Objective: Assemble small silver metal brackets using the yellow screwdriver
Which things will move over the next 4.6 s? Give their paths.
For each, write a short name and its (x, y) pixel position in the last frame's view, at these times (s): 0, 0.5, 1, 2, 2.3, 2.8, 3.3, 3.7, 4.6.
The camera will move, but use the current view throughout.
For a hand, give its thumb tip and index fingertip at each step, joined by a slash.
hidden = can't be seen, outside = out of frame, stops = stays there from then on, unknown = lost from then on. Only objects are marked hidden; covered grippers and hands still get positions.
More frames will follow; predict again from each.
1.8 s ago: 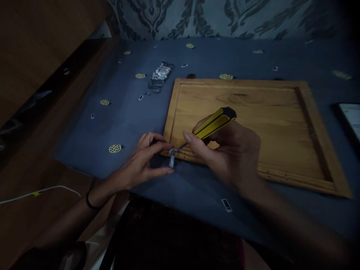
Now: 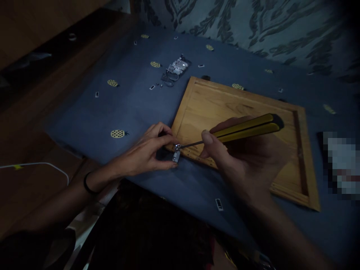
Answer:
yellow and black screwdriver: (233, 132) (232, 134) (212, 130) (239, 125) (231, 127) (223, 127) (229, 131) (235, 130) (229, 133)
left hand: (176, 164)/(183, 147) (175, 163)/(183, 146) (168, 157)/(176, 147) (176, 164)/(181, 145) stops
right hand: (194, 133)/(207, 140) (191, 135)/(203, 144) (188, 141)/(193, 134) (212, 124)/(213, 130) (203, 129)/(206, 134) (204, 130)/(202, 120) (219, 128)/(219, 114) (226, 123)/(222, 122) (209, 131)/(213, 128)

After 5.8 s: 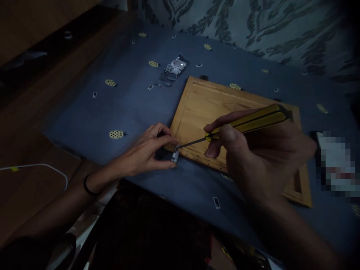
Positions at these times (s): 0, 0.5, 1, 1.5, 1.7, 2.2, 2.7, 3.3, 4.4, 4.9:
yellow and black screwdriver: (237, 126) (226, 130) (238, 130) (227, 132) (226, 132) (224, 134) (221, 135) (231, 127) (220, 130) (244, 130)
right hand: (213, 120)/(218, 122) (201, 127)/(207, 128) (217, 121)/(216, 129) (202, 127)/(205, 133) (201, 130)/(205, 133) (197, 133)/(200, 134) (190, 138)/(201, 132) (204, 122)/(211, 123) (200, 130)/(201, 128) (223, 119)/(239, 133)

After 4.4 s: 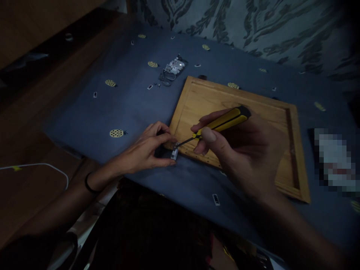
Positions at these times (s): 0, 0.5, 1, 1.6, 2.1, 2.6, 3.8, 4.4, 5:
yellow and black screwdriver: (217, 125) (239, 125) (225, 127) (215, 131) (213, 132) (230, 128) (222, 130) (231, 126) (224, 128)
right hand: (197, 126)/(198, 125) (219, 115)/(235, 128) (204, 120)/(218, 133) (190, 133)/(198, 131) (186, 140)/(193, 135) (206, 120)/(210, 127) (187, 135)/(209, 134) (199, 127)/(217, 127) (189, 136)/(209, 134)

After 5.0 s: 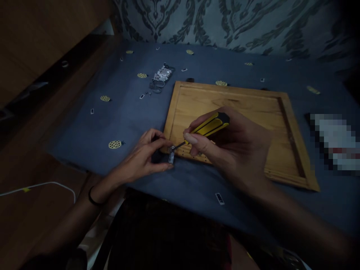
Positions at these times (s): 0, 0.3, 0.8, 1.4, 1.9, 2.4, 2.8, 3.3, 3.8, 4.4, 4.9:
yellow and black screwdriver: (204, 130) (201, 128) (203, 129) (206, 129) (197, 128) (203, 127) (208, 125) (204, 126) (202, 127) (205, 125) (200, 134)
right hand: (174, 141)/(194, 136) (181, 136)/(188, 133) unknown

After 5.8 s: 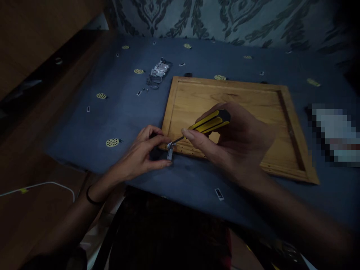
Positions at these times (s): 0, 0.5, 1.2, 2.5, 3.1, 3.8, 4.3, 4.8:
yellow and black screwdriver: (203, 126) (199, 125) (212, 120) (230, 115) (208, 124) (197, 127) (200, 130) (207, 124)
right hand: (174, 133)/(202, 135) (172, 138)/(181, 131) (182, 127)/(195, 129) (192, 115)/(206, 126) (178, 131)/(198, 137) (178, 139)/(180, 129) (181, 136)/(191, 127) (184, 131)/(195, 124)

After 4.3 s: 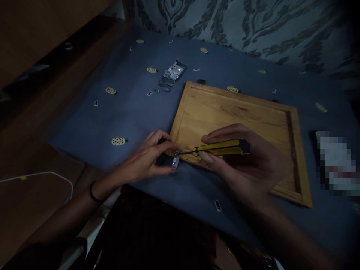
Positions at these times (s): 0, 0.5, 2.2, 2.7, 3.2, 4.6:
yellow and black screwdriver: (217, 149) (225, 143) (276, 143) (225, 147) (218, 154) hidden
right hand: (195, 150)/(209, 144) (199, 145)/(213, 141) (239, 137)/(241, 141) (194, 148)/(212, 147) (188, 156)/(204, 156) unknown

